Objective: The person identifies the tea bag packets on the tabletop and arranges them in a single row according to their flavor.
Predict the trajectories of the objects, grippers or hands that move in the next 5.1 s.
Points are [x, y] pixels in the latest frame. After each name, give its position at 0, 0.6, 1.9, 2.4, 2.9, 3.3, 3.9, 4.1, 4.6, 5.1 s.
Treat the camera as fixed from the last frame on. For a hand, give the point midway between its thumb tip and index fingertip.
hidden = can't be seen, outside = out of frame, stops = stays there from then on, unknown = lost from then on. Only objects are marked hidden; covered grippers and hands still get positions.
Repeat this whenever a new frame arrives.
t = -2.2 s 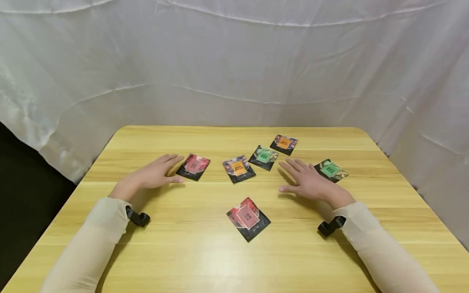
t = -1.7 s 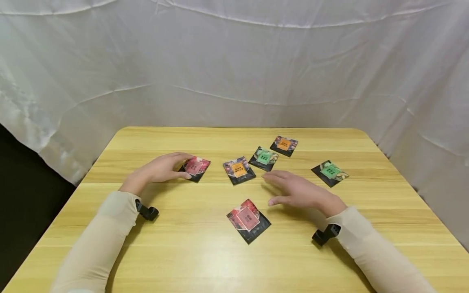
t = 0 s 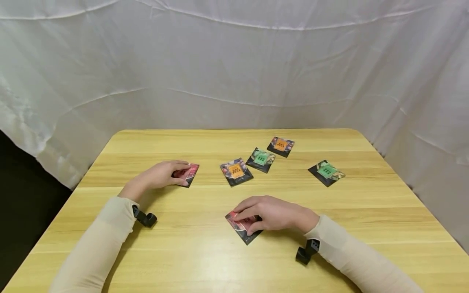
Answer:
red tea bag packet: [184, 174] [168, 182] [156, 184] [160, 190] stops
red tea bag packet: [246, 222] [246, 221] [245, 222] [245, 222] [245, 222] [242, 221] [234, 218] [230, 215] [217, 208] [206, 203]
left hand: [191, 175] [176, 182] [162, 184] [168, 189] stops
right hand: [241, 227] [239, 225] [240, 223] [240, 222] [241, 223] [238, 222] [227, 217] [222, 215] [210, 207] [199, 202]

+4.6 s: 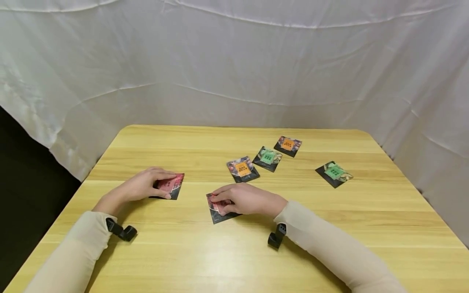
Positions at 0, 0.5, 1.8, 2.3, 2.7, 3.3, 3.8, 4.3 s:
red tea bag packet: [223, 206] [212, 200] [195, 186] stops
right hand: [216, 205] [206, 199] [190, 186] [188, 186] [189, 185] [203, 176] [226, 169] [237, 166]

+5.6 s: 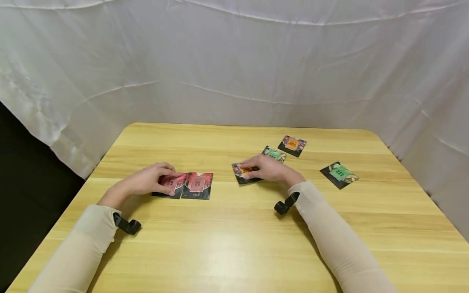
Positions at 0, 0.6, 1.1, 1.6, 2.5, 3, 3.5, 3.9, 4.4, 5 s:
orange tea bag packet: [247, 172] [247, 174] [245, 179] [239, 183] [231, 187] stops
right hand: [242, 171] [242, 175] [239, 179] [232, 184] [224, 188] [223, 188] [224, 185] [233, 174] [247, 163] [267, 155]

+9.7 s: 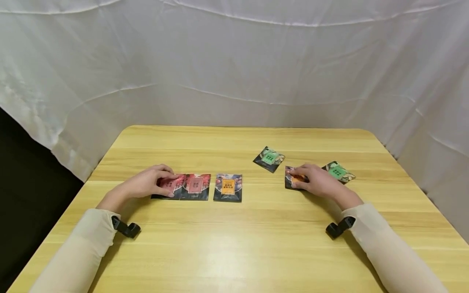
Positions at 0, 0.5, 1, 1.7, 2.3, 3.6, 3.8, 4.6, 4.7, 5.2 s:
orange tea bag packet: [298, 178] [293, 184] [284, 187] [265, 190] [258, 189] stops
right hand: [291, 177] [286, 183] [277, 187] [257, 191] [250, 189] [247, 189] [249, 187] [260, 172] [262, 168] [265, 157]

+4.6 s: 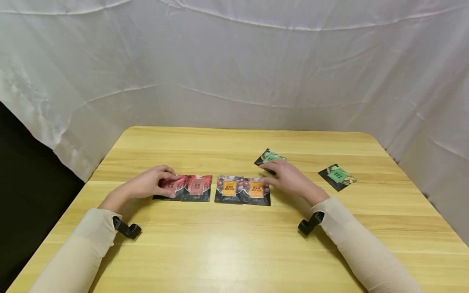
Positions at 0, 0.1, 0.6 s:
right hand: [261, 173] [263, 170] [266, 158]

